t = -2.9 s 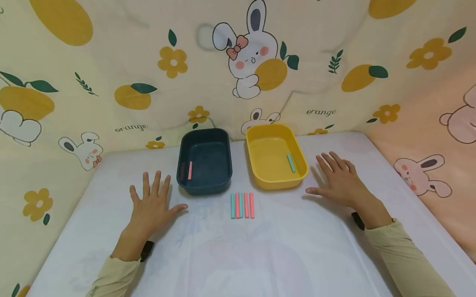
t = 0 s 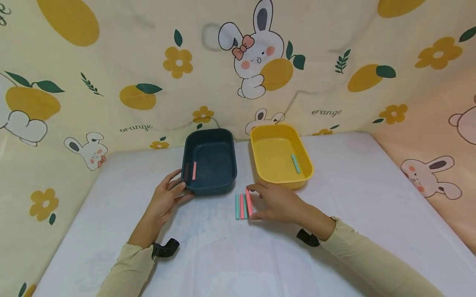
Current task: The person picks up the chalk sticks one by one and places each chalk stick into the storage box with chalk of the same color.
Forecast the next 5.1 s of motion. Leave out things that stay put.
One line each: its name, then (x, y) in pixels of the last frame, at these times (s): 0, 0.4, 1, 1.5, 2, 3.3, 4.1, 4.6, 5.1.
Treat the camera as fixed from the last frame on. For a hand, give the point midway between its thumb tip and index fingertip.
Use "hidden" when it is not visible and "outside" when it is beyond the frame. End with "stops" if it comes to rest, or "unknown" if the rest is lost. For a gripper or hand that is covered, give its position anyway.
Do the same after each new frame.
pink chalk stick: (249, 203) (239, 192) (228, 180) (222, 178) (217, 175) (199, 170) stops
right hand: (253, 204) (244, 192) (233, 181) (227, 178) (221, 175) (203, 171) (202, 171) (200, 163) (217, 174)

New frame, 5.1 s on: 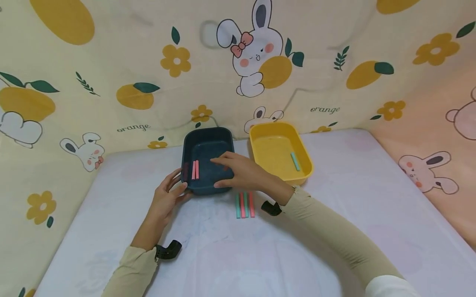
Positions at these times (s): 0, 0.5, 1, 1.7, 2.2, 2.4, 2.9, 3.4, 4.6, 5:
pink chalk stick: (251, 205) (251, 205) (251, 205) (252, 205) (250, 205) (250, 204) (247, 199) (234, 193) (204, 186) (201, 178)
right hand: (217, 174) (239, 192) (253, 205) (255, 206) (253, 205) (252, 204) (251, 201) (237, 194) (207, 186) (205, 177)

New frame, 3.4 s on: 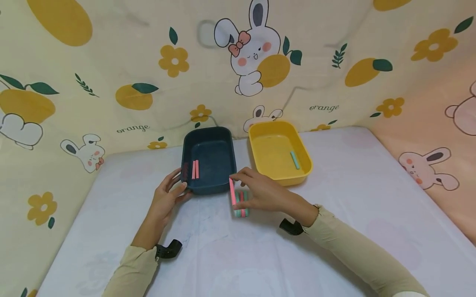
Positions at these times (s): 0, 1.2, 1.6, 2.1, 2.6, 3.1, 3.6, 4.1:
pink chalk stick: (233, 192) (204, 186) (201, 178) (201, 169) stops
right hand: (236, 193) (207, 186) (204, 177) (204, 169) stops

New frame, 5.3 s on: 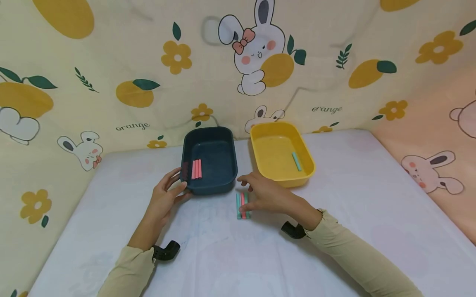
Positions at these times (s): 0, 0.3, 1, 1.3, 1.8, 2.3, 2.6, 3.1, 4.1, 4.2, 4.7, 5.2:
pink chalk stick: (243, 204) (243, 204) (244, 206) (243, 204) (241, 201) (240, 198) (240, 197) (238, 192) (208, 183) (207, 181) (204, 172) (203, 166)
right hand: (243, 195) (245, 202) (247, 206) (246, 205) (244, 203) (243, 200) (243, 197) (241, 193) (211, 182) (211, 181) (207, 173) (207, 167)

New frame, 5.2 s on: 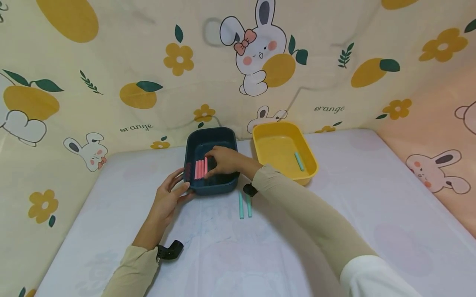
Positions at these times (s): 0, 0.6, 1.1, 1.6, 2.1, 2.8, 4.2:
left hand: (191, 175) (190, 175) (191, 175) (191, 175) (192, 177) (192, 177) (203, 175)
right hand: (209, 167) (208, 168) (208, 169) (208, 165) (234, 174) (286, 172) (308, 161)

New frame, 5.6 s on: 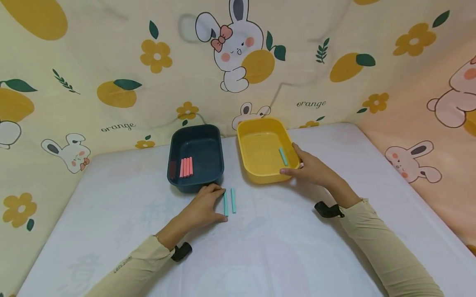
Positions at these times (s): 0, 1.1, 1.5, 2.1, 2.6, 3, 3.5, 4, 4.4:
teal chalk stick: (225, 203) (224, 201) (228, 196) (225, 177) (229, 165) (240, 158) (256, 151) (269, 151) (276, 156)
left hand: (231, 204) (230, 201) (234, 196) (231, 178) (235, 165) (246, 158) (262, 150) (274, 151) (281, 155)

